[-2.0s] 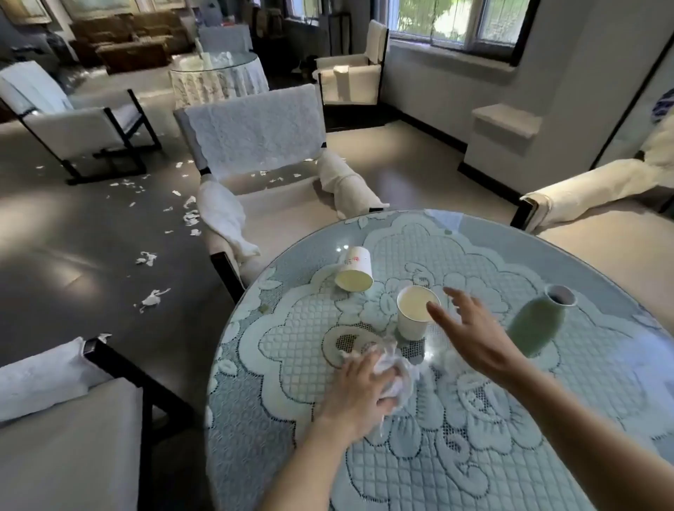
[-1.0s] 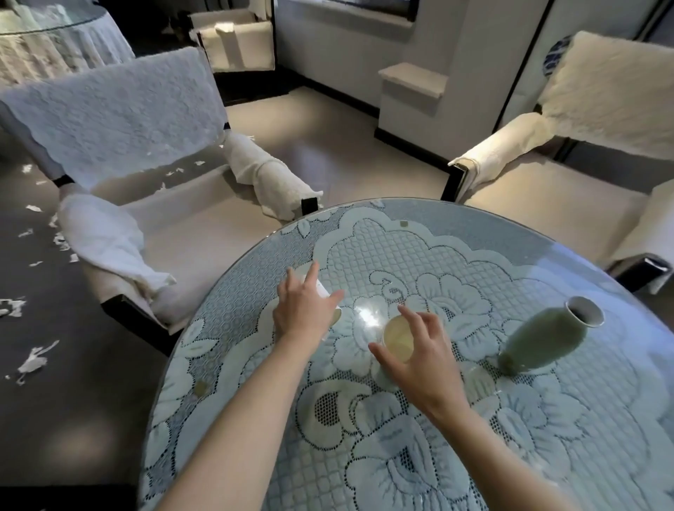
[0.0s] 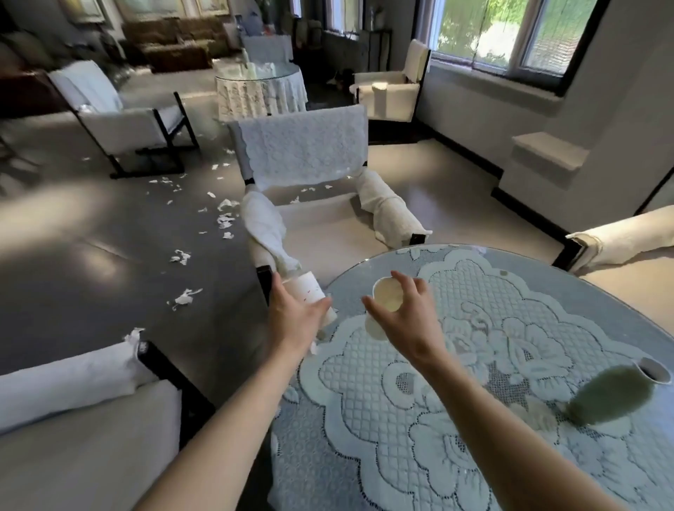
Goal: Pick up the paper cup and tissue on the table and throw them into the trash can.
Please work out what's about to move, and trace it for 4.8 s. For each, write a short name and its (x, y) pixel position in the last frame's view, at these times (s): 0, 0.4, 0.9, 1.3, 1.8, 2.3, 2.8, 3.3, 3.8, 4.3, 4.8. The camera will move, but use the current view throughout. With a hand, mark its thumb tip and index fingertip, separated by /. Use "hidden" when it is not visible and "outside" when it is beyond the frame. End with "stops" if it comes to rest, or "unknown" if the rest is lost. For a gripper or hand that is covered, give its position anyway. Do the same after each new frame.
crumpled white tissue: (314, 347) (156, 283) (118, 209) (128, 137) (151, 92) (208, 69) (252, 58) (283, 51) (313, 43) (325, 37) (334, 32)
white paper cup: (310, 296) (151, 234) (112, 174) (122, 108) (148, 70) (208, 51) (244, 40) (285, 37) (315, 32) (326, 27) (334, 24)
white paper cup: (384, 305) (229, 228) (162, 170) (157, 105) (176, 70) (230, 55) (260, 45) (298, 41) (327, 34) (336, 27) (343, 25)
left hand: (330, 296)/(273, 268) (168, 235)/(129, 216) (125, 176)/(99, 162) (134, 110)/(109, 98) (157, 73)/(141, 63) (215, 55)/(206, 48) (250, 44)/(243, 39) (289, 40)/(285, 36) (318, 33)/(313, 30) (329, 29)/(324, 25) (337, 25)/(332, 23)
right hand: (362, 296)/(389, 267) (201, 222)/(230, 201) (141, 161)/(165, 151) (141, 97)/(163, 92) (163, 64)/(185, 60) (222, 48)/(237, 48) (254, 39)/(266, 38) (292, 34)/(303, 33) (322, 29)/(331, 29) (332, 22)/(340, 22) (340, 21)/(347, 21)

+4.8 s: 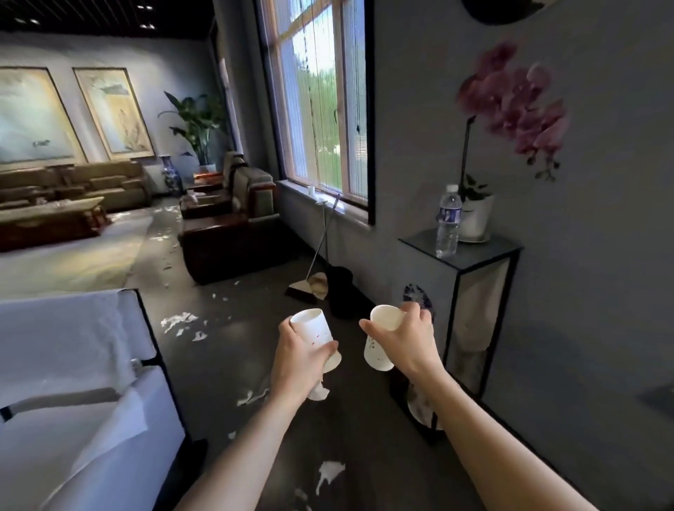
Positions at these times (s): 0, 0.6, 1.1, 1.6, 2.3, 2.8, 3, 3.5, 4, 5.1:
crumpled white tissue: (318, 392) (310, 252) (324, 227) (328, 249) hidden hidden hidden hidden hidden hidden
white paper cup: (316, 334) (307, 230) (325, 214) (332, 241) hidden hidden hidden hidden hidden hidden
white paper cup: (382, 336) (339, 230) (342, 215) (343, 242) hidden hidden hidden hidden hidden hidden
left hand: (334, 337)/(298, 316) (319, 231)/(300, 225) (330, 214)/(319, 211) (336, 242)/(332, 239) (341, 268)/(337, 266) (337, 244)/(339, 240) (344, 234)/(349, 229) (354, 218)/(373, 208) (281, 264)/(295, 244) unknown
right hand: (362, 319)/(399, 303) (330, 219)/(347, 219) (336, 209)/(349, 211) (342, 240)/(344, 242) (344, 267)/(353, 270) (342, 239)/(351, 242) (347, 229)/(357, 232) (353, 213)/(365, 213) (259, 263)/(238, 261) unknown

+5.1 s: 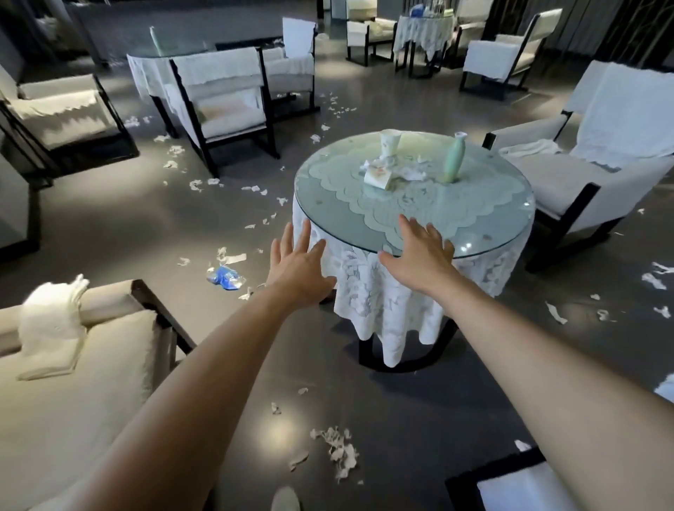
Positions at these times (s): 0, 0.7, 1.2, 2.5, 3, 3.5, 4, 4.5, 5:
squashed printed paper cup: (378, 176) (378, 176) (386, 182) (365, 130) (367, 136) (371, 131) stops
crumpled white tissue pieces: (402, 172) (402, 172) (402, 172) (397, 171) (407, 177) (420, 171) (410, 152) (410, 172) (414, 162)
left hand: (333, 270)/(322, 226) (350, 168)/(347, 133) (380, 191)/(393, 166) (368, 134)/(365, 127) (372, 141)/(365, 131) (378, 137)/(368, 123) stops
right hand: (381, 248)/(403, 210) (372, 159)/(397, 141) (404, 145)/(422, 146) (401, 151)/(400, 158) (398, 167)/(405, 164) (426, 151)/(430, 158) (417, 133)/(414, 132) (409, 161)/(411, 160) (428, 137)/(417, 144)

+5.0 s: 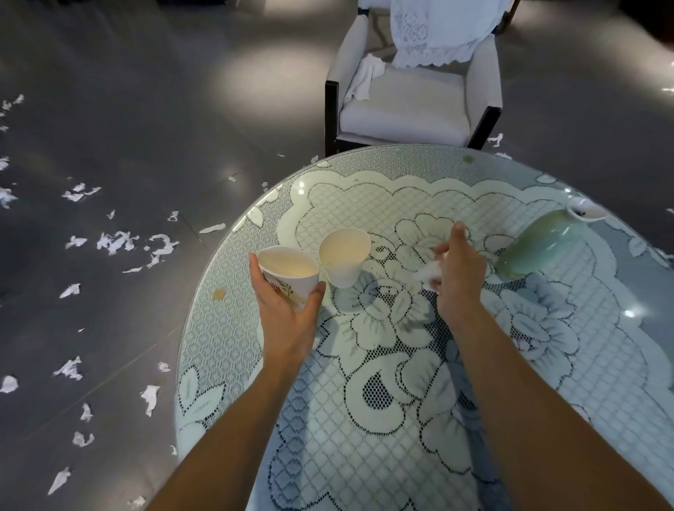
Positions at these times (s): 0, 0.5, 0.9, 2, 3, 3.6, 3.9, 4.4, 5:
squashed printed paper cup: (289, 274) (301, 292) (295, 285) (283, 274) hidden hidden hidden hidden hidden
white paper cup with red print: (344, 256) (344, 256) (344, 256) (352, 258) outside hidden hidden hidden hidden
crumpled white tissue pieces: (429, 274) (411, 320) (398, 302) (355, 248) hidden hidden hidden hidden hidden
left hand: (325, 282)/(252, 249) (338, 300)/(262, 270) (335, 289)/(255, 261) (320, 282)/(249, 247) unknown
right hand: (453, 223)/(435, 247) (402, 310)/(410, 286) (431, 230)/(416, 229) (331, 247)/(359, 219) unknown

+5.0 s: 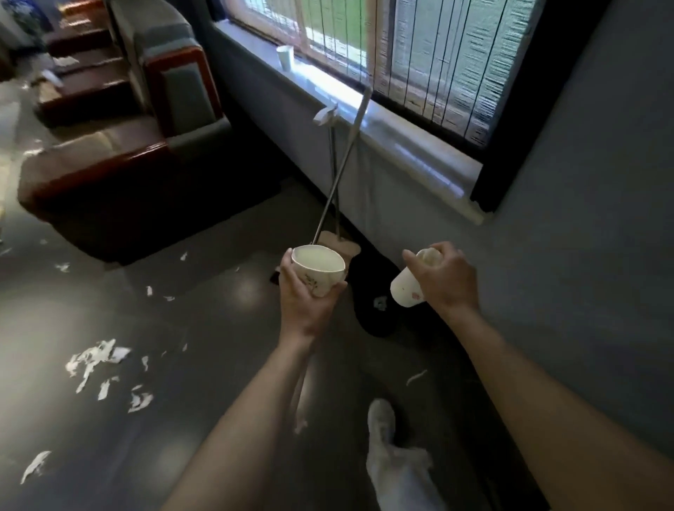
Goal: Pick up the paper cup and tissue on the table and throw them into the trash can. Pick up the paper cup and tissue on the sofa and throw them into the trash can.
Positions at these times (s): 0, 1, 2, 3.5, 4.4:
squashed printed paper cup: (318, 269) (371, 270) hidden hidden hidden
white paper cup with red print: (413, 281) (387, 279) hidden hidden hidden
crumpled white tissue pieces: (430, 256) (400, 274) hidden hidden hidden
left hand: (344, 283)/(292, 248) (378, 282)/(362, 256) (232, 128)/(200, 94) outside outside
right hand: (406, 249)/(424, 250) (387, 265)/(408, 269) (235, 101)/(248, 79) outside outside

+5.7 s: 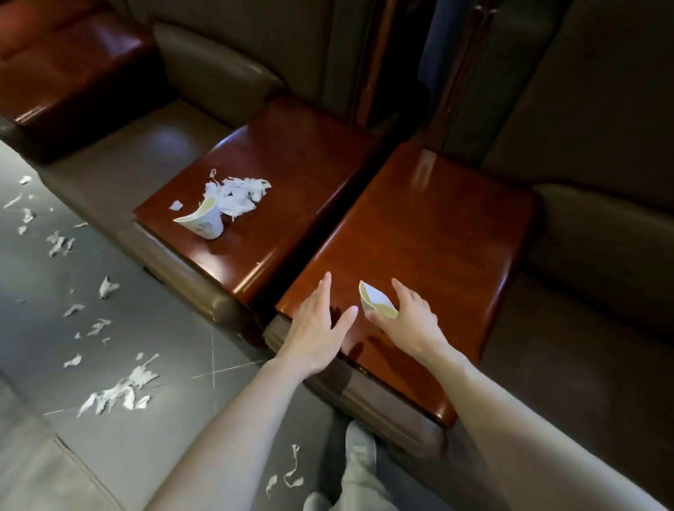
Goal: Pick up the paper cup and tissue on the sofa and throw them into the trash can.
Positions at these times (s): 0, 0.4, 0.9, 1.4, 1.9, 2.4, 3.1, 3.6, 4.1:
flattened paper cup: (376, 301) (360, 280) (268, 197) (258, 168) (277, 174) (281, 174) (271, 181) (266, 178) (265, 180)
torn white tissue scraps: (236, 195) (236, 195) (236, 195) (236, 195) (242, 196) (229, 182) (233, 187) hidden hidden
left hand: (355, 304)/(327, 268) (315, 271)/(288, 248) (229, 203)/(194, 180) (202, 191)/(190, 172) (238, 195)/(234, 161) (218, 172)/(228, 170) (222, 194)/(230, 178) (182, 148)/(194, 179) (233, 186)/(222, 190)
right hand: (366, 308)/(393, 275) (368, 277)/(368, 266) (274, 190)/(275, 183) (263, 163)/(268, 159) (280, 169)/(288, 166) (285, 168)/(294, 165) (275, 174)/(284, 172) (269, 172)/(278, 169) (268, 174)/(276, 172)

